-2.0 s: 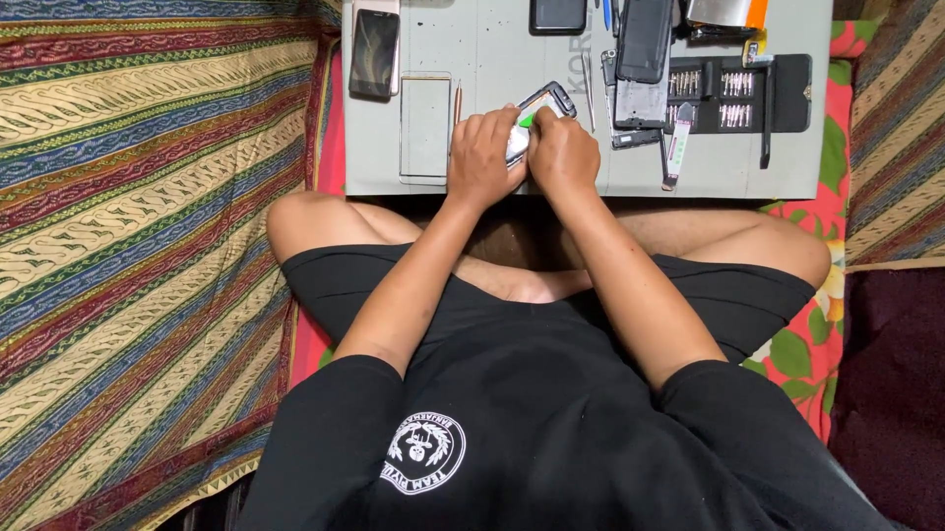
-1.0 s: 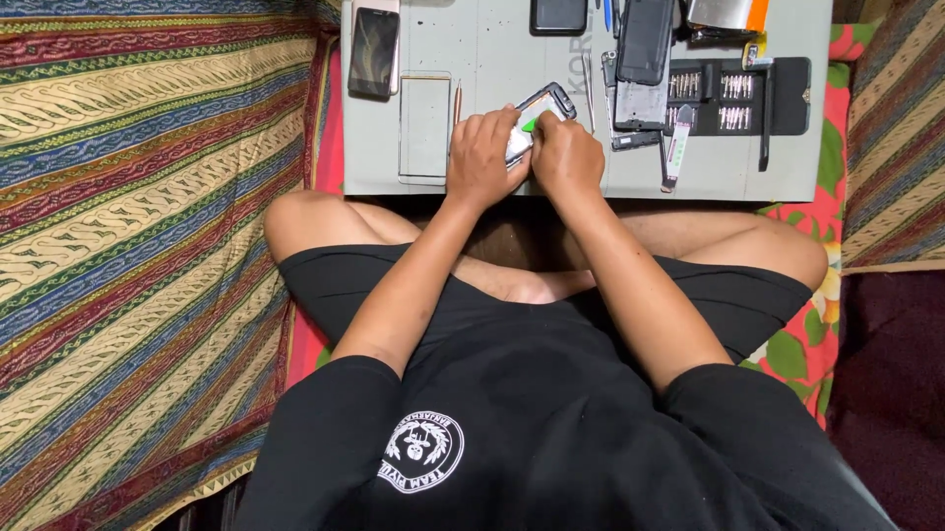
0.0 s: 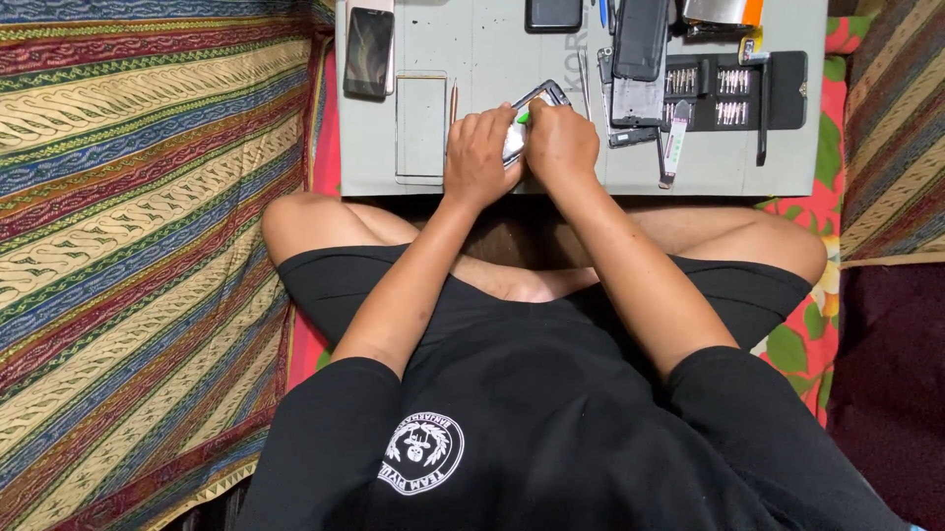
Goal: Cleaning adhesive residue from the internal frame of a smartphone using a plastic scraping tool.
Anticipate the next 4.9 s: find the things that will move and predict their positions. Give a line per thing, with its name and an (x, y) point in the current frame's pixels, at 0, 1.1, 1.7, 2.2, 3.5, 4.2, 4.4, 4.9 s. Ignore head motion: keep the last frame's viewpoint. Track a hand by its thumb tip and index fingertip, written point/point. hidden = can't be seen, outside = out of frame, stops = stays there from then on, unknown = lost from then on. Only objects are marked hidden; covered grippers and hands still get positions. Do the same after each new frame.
green plastic scraper: (529, 121) (530, 127) (529, 124) (525, 115) (560, 134) (578, 125) (592, 115) (589, 108)
left hand: (522, 147)/(515, 108) (526, 145)/(515, 109) (524, 147)/(514, 107) (520, 149)/(512, 105) (534, 145)/(515, 109) (540, 178)/(531, 118) (540, 176)/(530, 128) (538, 173)/(531, 131)
right hand: (544, 123)/(538, 125) (544, 134)/(543, 133) (543, 129)/(540, 132) (534, 120)/(532, 125) (563, 150)/(566, 124) (606, 97)/(579, 111) (587, 107)/(591, 106) (593, 100)/(596, 110)

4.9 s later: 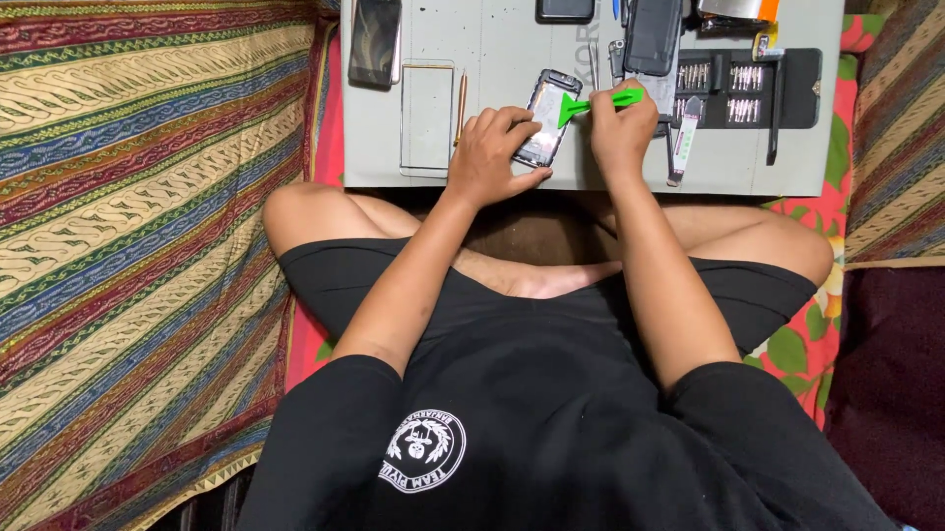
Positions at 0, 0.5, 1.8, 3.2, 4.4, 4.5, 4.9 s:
green plastic scraper: (598, 103) (603, 98) (595, 98) (585, 121) stops
right hand: (602, 95)/(605, 105) (604, 89)/(610, 93) (595, 88)/(598, 99) (580, 111)/(579, 118) stops

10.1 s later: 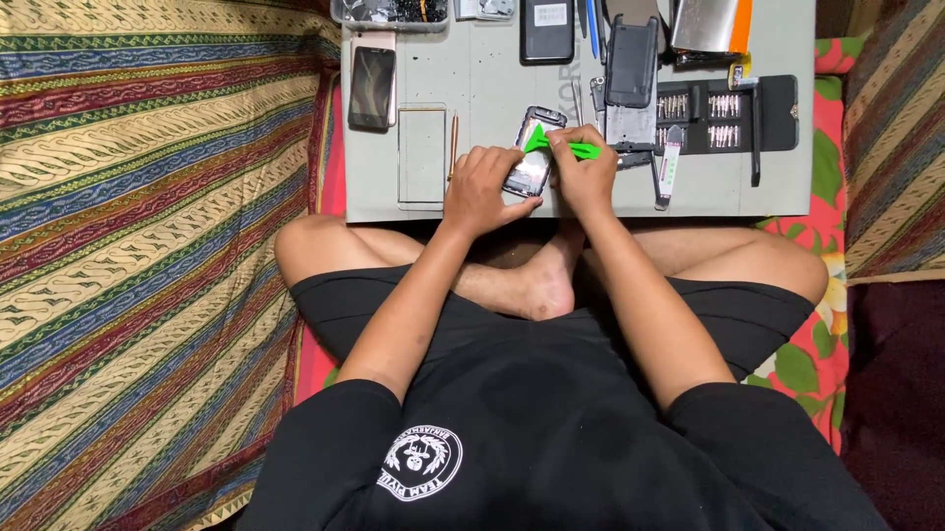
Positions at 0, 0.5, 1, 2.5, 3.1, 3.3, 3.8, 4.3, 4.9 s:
left hand: (543, 197)/(521, 153) (543, 197)/(524, 153) (559, 478)/outside (513, 155)/(503, 118) (517, 160)/(509, 136) stops

